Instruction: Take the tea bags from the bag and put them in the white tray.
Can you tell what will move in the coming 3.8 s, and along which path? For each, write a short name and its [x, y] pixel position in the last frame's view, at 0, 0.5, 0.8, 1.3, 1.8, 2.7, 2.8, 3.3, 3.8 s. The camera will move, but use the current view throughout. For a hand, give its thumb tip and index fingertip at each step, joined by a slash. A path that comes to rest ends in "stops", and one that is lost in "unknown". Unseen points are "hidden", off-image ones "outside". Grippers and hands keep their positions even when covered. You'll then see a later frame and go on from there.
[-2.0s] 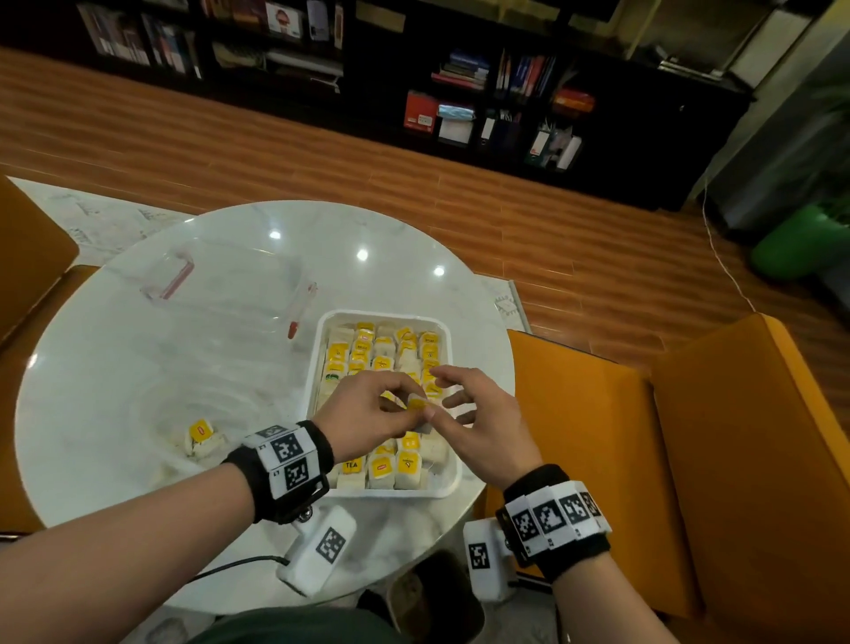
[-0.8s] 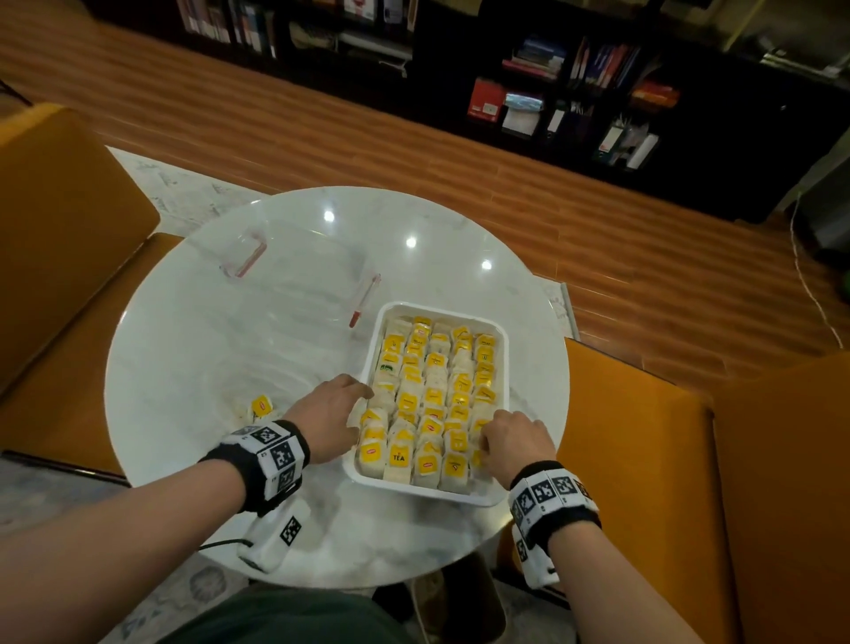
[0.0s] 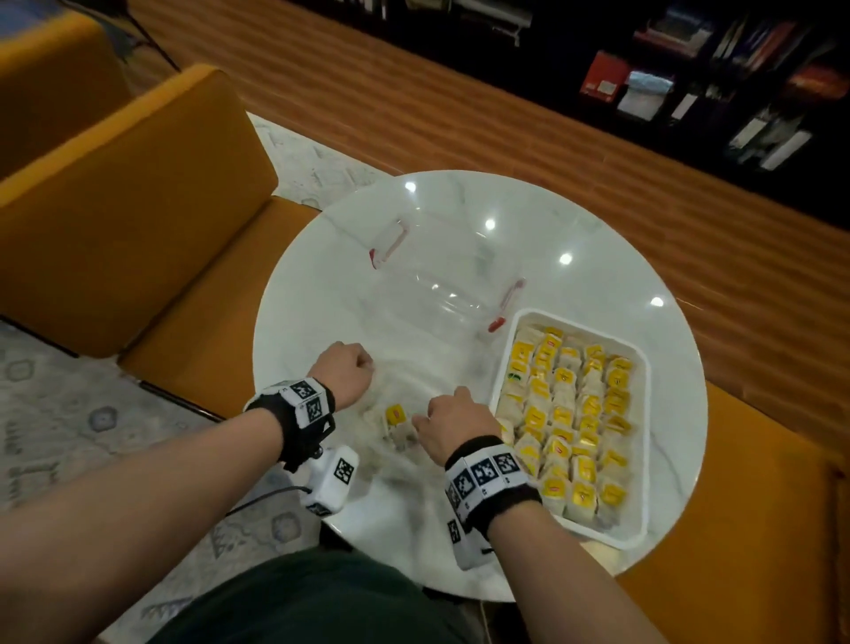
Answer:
clear plastic bag: [396, 414] [385, 393] [383, 386] [380, 397] stops
bunch of tea bags: [396, 424] [393, 397] [395, 381] [392, 390] [392, 394] [384, 400] [385, 396] [381, 415] [382, 420]
left hand: [367, 364]/[366, 368] [346, 362]/[346, 334] [342, 365]/[364, 364] [361, 392]/[366, 350] [383, 416]/[374, 378] [368, 408]/[363, 395] [367, 400]/[362, 390] [366, 411]/[365, 394] [373, 404]/[358, 398]
right hand: [420, 412]/[438, 413] [432, 423]/[428, 412] [416, 415]/[425, 374] [430, 397]/[417, 377] [413, 409]/[409, 382] [399, 389]/[401, 391] [401, 382]/[406, 384] [407, 417]/[398, 413] [405, 427]/[404, 421]

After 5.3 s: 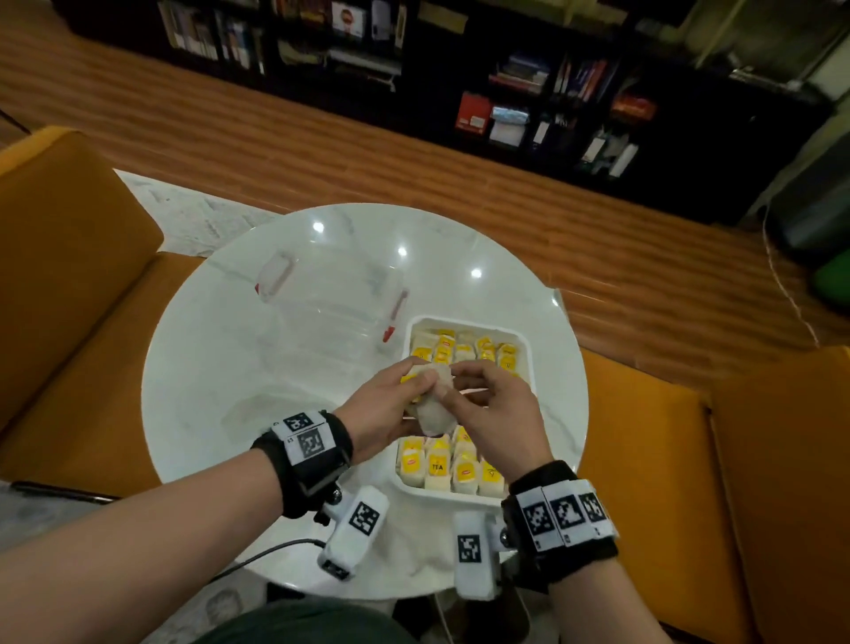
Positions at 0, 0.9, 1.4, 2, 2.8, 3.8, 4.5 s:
bunch of tea bags: [429, 398] [506, 401] [474, 408] [471, 406] [500, 396] [485, 380] [507, 418]
tea bag with yellow tag: hidden hidden [544, 429] [535, 444] [548, 387] [554, 368] [548, 402]
left hand: [434, 372]/[444, 378] [530, 403]/[512, 382] [480, 388]/[481, 389] [472, 402]/[481, 387] [540, 385]/[535, 380] [517, 368]/[515, 370] [530, 403]/[543, 404]
right hand: [436, 384]/[448, 371] [537, 393]/[540, 370] [548, 413]/[547, 413] [537, 431]/[535, 431] [542, 388]/[544, 367] [561, 362]/[555, 352] [545, 390]/[546, 384]

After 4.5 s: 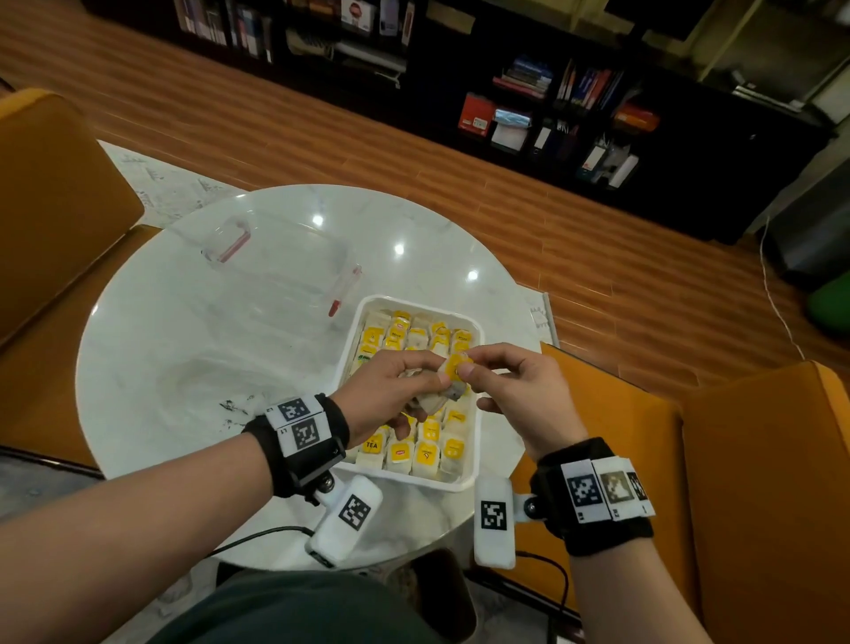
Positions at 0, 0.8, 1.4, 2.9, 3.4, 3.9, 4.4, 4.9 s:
bunch of tea bags: [422, 389] [386, 377] [386, 377] [379, 354] [338, 339] [309, 333] [291, 325] [305, 319]
tea bag with yellow tag: [454, 370] [444, 467] [448, 463] [443, 457] stops
tea bag with yellow tag: hidden hidden hidden [409, 342] [373, 325] [390, 315] [374, 317] [360, 295]
left hand: [448, 376]/[460, 377] [387, 384]/[398, 364] [393, 382]/[398, 366] [399, 364]/[411, 354] [357, 339]/[363, 347] [318, 348]/[332, 328] [308, 332]/[310, 325] [322, 325]/[317, 316]
right hand: [463, 363]/[465, 358] [449, 457]/[440, 459] [459, 440]/[454, 446] [410, 351]/[414, 353] [395, 321]/[392, 306] [394, 314]/[392, 311] [385, 317]/[384, 315] [354, 302]/[358, 306]

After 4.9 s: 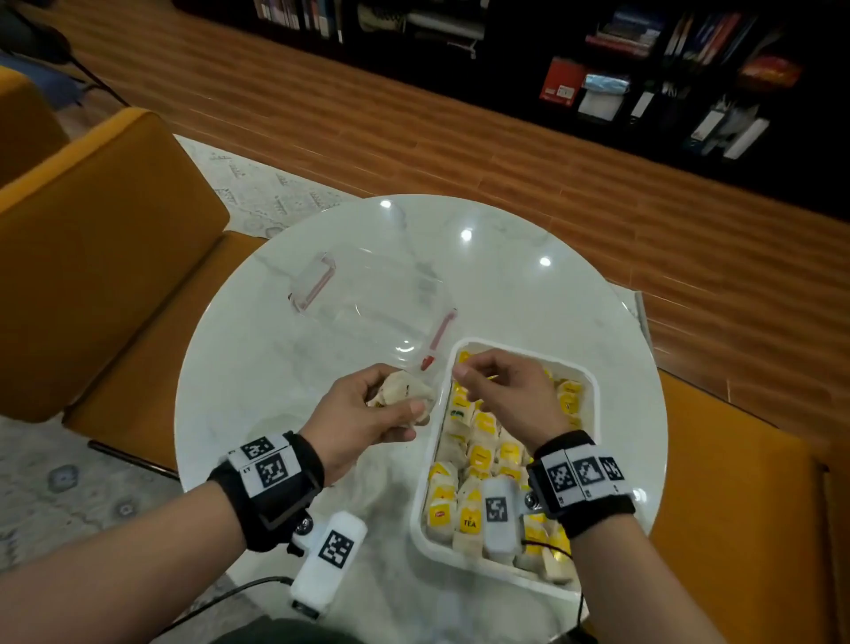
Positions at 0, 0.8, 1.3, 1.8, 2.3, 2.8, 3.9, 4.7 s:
bunch of tea bags: [404, 394] [452, 426] hidden hidden hidden [394, 402] [489, 450] hidden
tea bag with yellow tag: hidden [494, 397] [509, 415] [499, 393] [488, 375] [467, 375] hidden hidden
tea bag with yellow tag: hidden hidden hidden hidden hidden hidden [518, 466] [558, 469]
left hand: [424, 406]/[416, 388] [475, 403]/[477, 405] [513, 420]/[512, 408] [486, 411]/[497, 406] [431, 426]/[450, 396] [403, 422]/[410, 393] [515, 454]/[510, 424] [558, 473]/[542, 470]
right hand: [457, 370]/[461, 373] [518, 407]/[522, 409] [527, 413]/[529, 417] [537, 391]/[530, 381] [489, 377]/[491, 378] [468, 378]/[477, 386] [503, 495]/[522, 452] [564, 472]/[556, 439]

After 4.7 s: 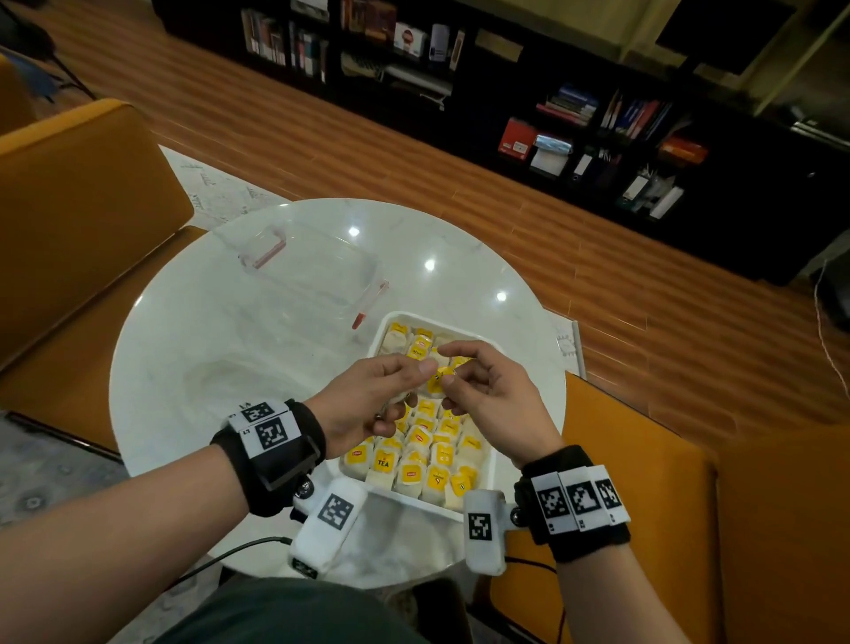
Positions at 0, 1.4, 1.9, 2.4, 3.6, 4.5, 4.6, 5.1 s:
clear plastic bag: [232, 385] [232, 385] [232, 385] [232, 385] [232, 385] [232, 385] [232, 385] [225, 367]
bunch of tea bags: hidden [306, 344] [319, 342] [364, 357] [398, 358] hidden hidden hidden
tea bag with yellow tag: [440, 374] [394, 352] hidden hidden hidden hidden hidden hidden
left hand: [434, 368]/[429, 379] [309, 337]/[321, 332] [318, 333]/[335, 316] [363, 356]/[376, 352] [352, 407]/[371, 368] [213, 406]/[233, 368] [203, 401]/[224, 365] [229, 373]/[249, 337]
right hand: [446, 379]/[440, 353] [399, 355]/[392, 347] [368, 329]/[353, 307] [381, 348]/[382, 346] [399, 357]/[407, 352] [243, 451]/[265, 404] [249, 443]/[262, 416] [242, 380]/[241, 369]

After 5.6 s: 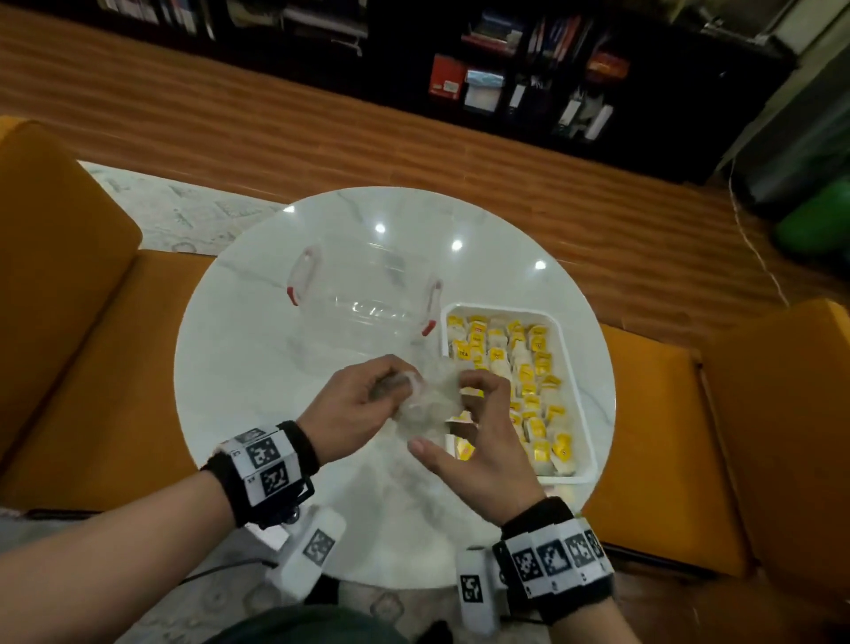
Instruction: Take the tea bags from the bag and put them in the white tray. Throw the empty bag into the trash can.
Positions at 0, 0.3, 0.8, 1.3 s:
clear plastic bag: [429, 400] [497, 434] [591, 496] [699, 584]
left hand: [409, 386]/[417, 388] [484, 416]/[487, 415] [603, 497]/[589, 470] [671, 567]/[708, 571]
right hand: [415, 444]/[457, 384] [472, 452]/[501, 438] [564, 522]/[577, 498] [686, 579]/[673, 540]

